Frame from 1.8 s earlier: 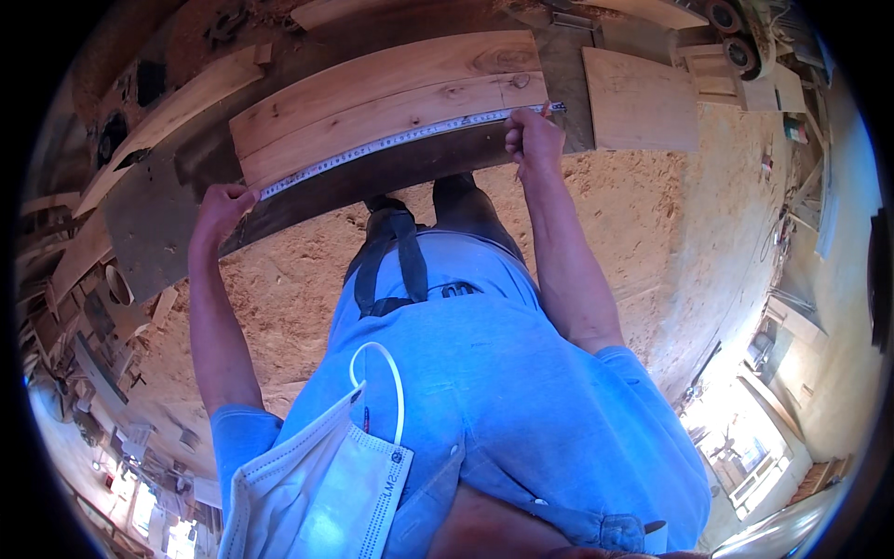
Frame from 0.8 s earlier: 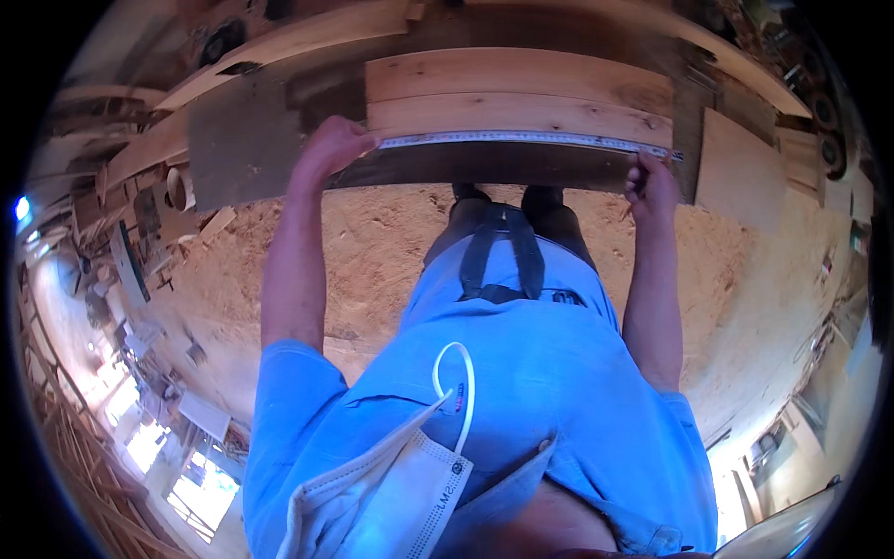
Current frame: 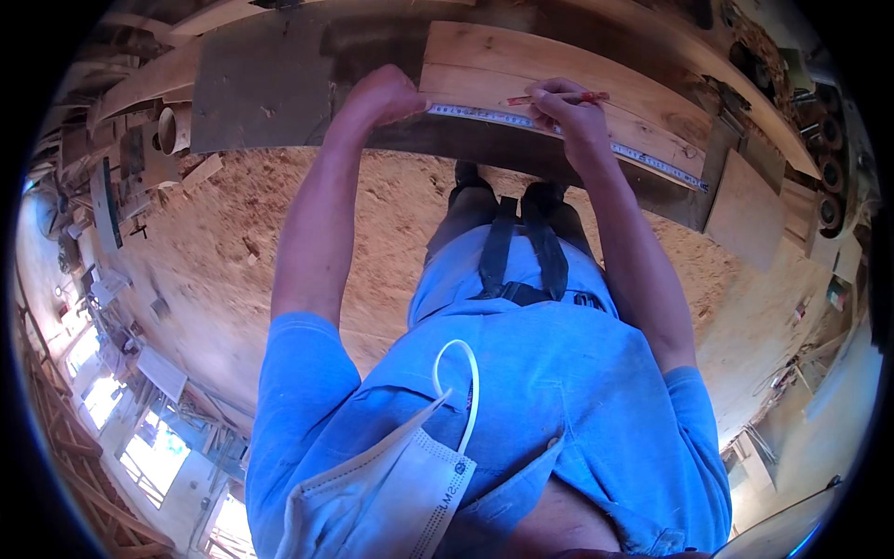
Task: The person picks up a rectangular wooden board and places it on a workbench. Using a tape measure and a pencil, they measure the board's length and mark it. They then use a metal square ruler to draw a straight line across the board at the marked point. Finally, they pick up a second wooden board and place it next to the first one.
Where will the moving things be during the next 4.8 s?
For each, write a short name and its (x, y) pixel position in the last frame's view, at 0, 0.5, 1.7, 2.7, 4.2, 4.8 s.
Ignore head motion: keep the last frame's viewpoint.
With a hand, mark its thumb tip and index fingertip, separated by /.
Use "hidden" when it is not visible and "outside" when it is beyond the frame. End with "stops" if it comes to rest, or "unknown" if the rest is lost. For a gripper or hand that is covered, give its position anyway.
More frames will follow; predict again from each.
red pencil: (556, 98) (551, 100) (550, 97) (672, 200) (676, 195) (684, 195)
right hand: (544, 89)/(533, 96) (528, 101)/(524, 99) (532, 95)/(526, 97) (670, 186)/(681, 173) (675, 179)/(683, 169) (680, 179)/(688, 166)

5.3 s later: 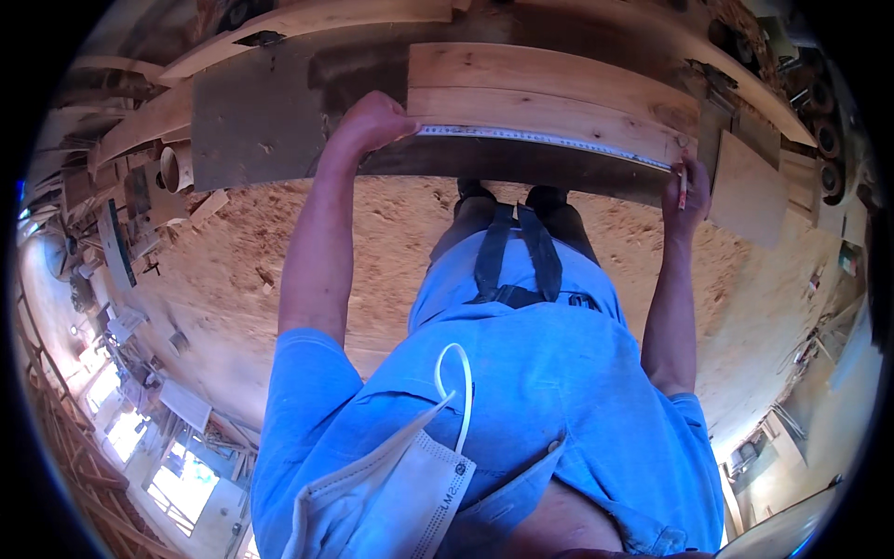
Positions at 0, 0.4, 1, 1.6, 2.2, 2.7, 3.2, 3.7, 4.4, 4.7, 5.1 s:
yellow tape measure: (411, 133) (410, 137) (415, 132) (411, 133) (413, 133) (414, 134) (415, 134) (420, 133) (421, 133) (420, 151) (392, 140)
red pencil: (683, 184) (562, 161) (519, 142) (516, 143) (504, 139) (506, 140) (516, 121) (487, 104) (489, 102) (496, 158) (615, 154)
left hand: (414, 128)/(400, 129) (414, 131)/(401, 135) (411, 129)/(404, 133) (411, 128)/(400, 127) (411, 129)/(406, 130) (411, 133)/(406, 133) (415, 127)/(403, 130) (413, 130)/(407, 131) (417, 130)/(410, 128) (421, 145)/(409, 146) (394, 136)/(383, 139)
right hand: (679, 170)/(684, 156) (564, 154)/(558, 138) (521, 138)/(512, 124) (520, 130)/(511, 120) (521, 134)/(508, 123) (521, 132)/(511, 123) (500, 120)/(498, 111) (464, 110)/(460, 113) (466, 105)/(464, 104) (487, 162)/(482, 148) (609, 148)/(605, 138)

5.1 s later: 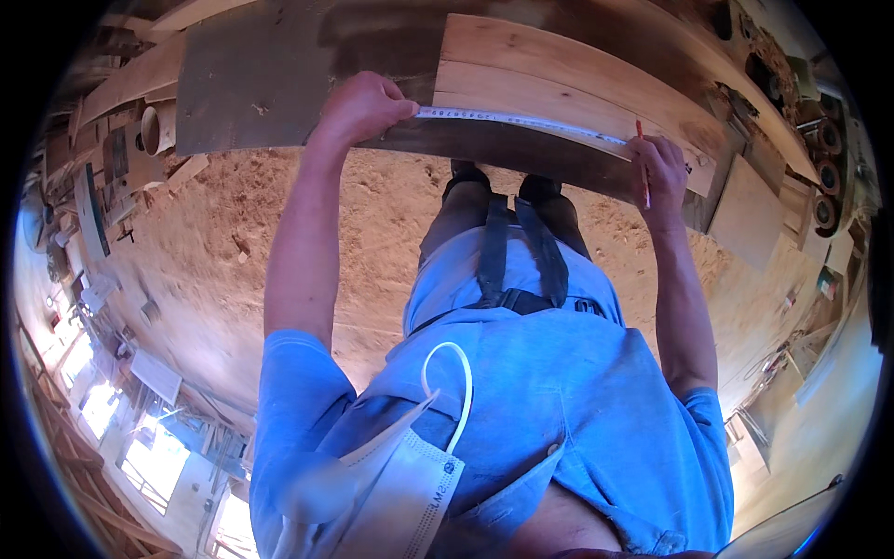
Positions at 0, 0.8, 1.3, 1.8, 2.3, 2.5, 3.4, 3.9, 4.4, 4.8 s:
yellow tape measure: (411, 115) (421, 110) (420, 111) (417, 111) (423, 111) (424, 110) stops
red pencil: (643, 164) (669, 182) (630, 171) (623, 163) (622, 161) (622, 161) (620, 162) (563, 111) (517, 84) (516, 82)
left hand: (412, 109)/(397, 111) (427, 105)/(411, 110) (423, 106)/(408, 110) (417, 106)/(402, 109) (427, 103)/(415, 106) (427, 104)/(417, 106) (430, 105)/(415, 107) (429, 104)/(420, 105) stops
right hand: (637, 156)/(635, 147) (662, 167)/(660, 159) (627, 162)/(623, 153) (618, 157)/(617, 147) (618, 157)/(615, 146) (617, 156)/(616, 147) (618, 154)/(616, 149) (538, 104)/(531, 104) (489, 87)/(486, 93) (490, 84)/(488, 92)

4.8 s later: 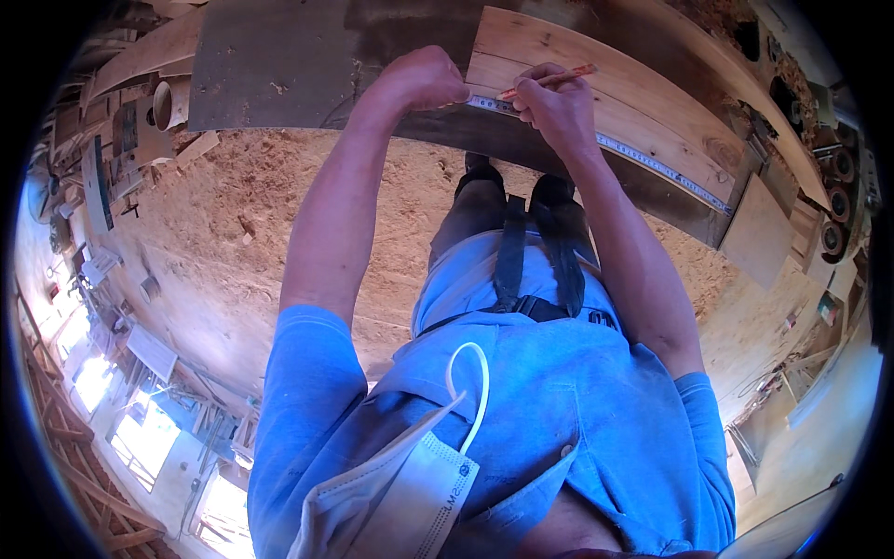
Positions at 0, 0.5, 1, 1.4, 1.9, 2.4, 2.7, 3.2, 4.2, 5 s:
yellow tape measure: (457, 102) (457, 103) (458, 103) (458, 103) (505, 173) (619, 195) (671, 213) (693, 195) (703, 194) (598, 165)
red pencil: (548, 81) (549, 79) (548, 80) (562, 85) (624, 179) hidden hidden hidden (697, 192) hidden
left hand: (460, 99)/(449, 100) (459, 98)/(446, 102) (460, 98)/(453, 96) (463, 94)/(453, 95) (510, 167)/(501, 173) (515, 160)/(513, 155) (451, 106)/(439, 92) (465, 83)/(453, 76) (461, 82)/(451, 72) (522, 131)/(519, 110)
right hand: (522, 81)/(518, 89) (524, 83)/(517, 88) (526, 81)/(517, 85) (533, 77)/(527, 88) (593, 171)/(576, 169) (618, 191)/(612, 193) (674, 208)/(671, 213) (693, 196)/(690, 192) (702, 193)/(695, 180) (600, 177)/(588, 135)

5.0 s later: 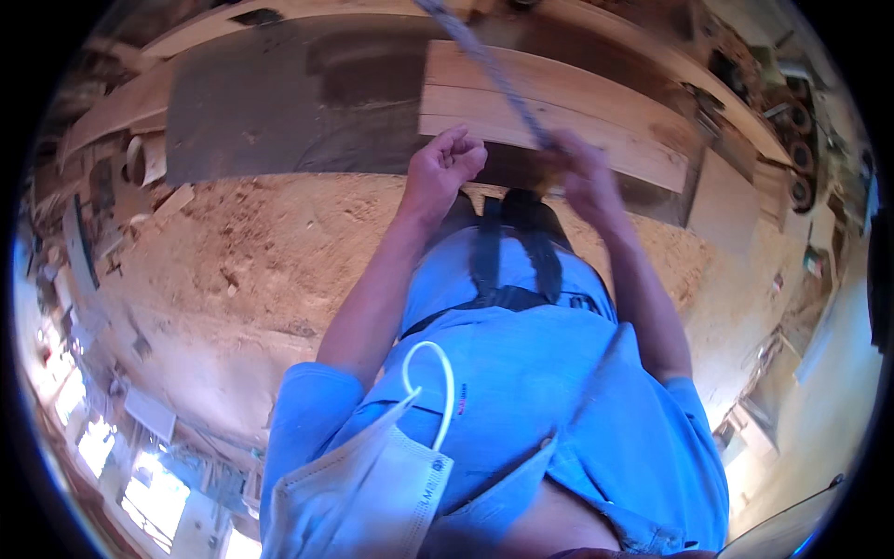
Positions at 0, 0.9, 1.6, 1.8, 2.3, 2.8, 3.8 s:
yellow tape measure: (550, 170) (349, 113) (331, 121) stops
red pencil: hidden hidden (713, 248) (703, 246) (708, 258) (732, 247) (689, 173)
thin square plywood sheet: (724, 208) (724, 208) (724, 208) (716, 205) (721, 216) (720, 208) (738, 221)
left hand: (477, 152)/(473, 132) (364, 107)/(335, 86) (577, 159)/(605, 112) (572, 157)/(604, 108) (568, 161)/(599, 111) (574, 162)/(603, 116) (570, 161)/(592, 126)
right hand: (556, 181)/(538, 144) (640, 188)/(634, 178) (702, 235)/(707, 242) (693, 235)/(692, 238) (704, 251)/(705, 252) (722, 250)/(723, 244) (685, 194)/(698, 180)

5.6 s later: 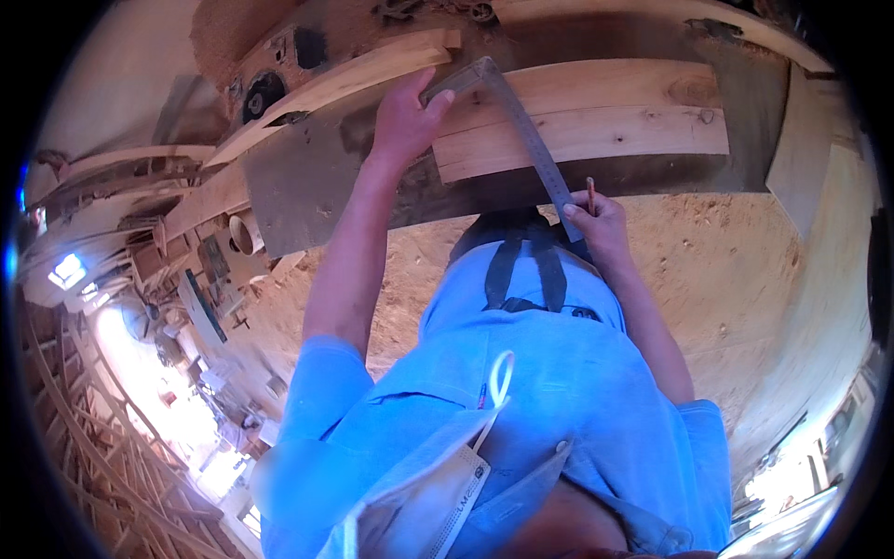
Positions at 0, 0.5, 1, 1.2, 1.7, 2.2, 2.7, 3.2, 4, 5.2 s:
red pencil: (591, 196) (540, 209) (596, 251) (589, 259) (567, 243) (545, 202) (521, 139) (514, 148) (543, 164) (545, 197)
metal square ruler: (522, 126) (482, 139) (493, 140) (495, 138) (497, 140) (492, 136) (490, 134) (488, 132) (490, 134) (476, 131)
left hand: (449, 97)/(432, 73) (460, 82)/(451, 63) (470, 87)/(461, 64) (468, 87)/(461, 65) (467, 87)/(458, 66) (468, 88)/(460, 66) (469, 91)/(461, 71) (469, 91)/(463, 72) (469, 89)/(461, 69) (451, 91)/(445, 77)
right hand: (569, 210)/(567, 207) (515, 214)/(517, 209) (579, 236)/(571, 233) (593, 240)/(580, 231) (552, 225)/(552, 221) (537, 199)/(541, 184) (516, 147)/(523, 125) (516, 158)/(515, 137) (543, 174)/(550, 156) (536, 235)/(541, 214)

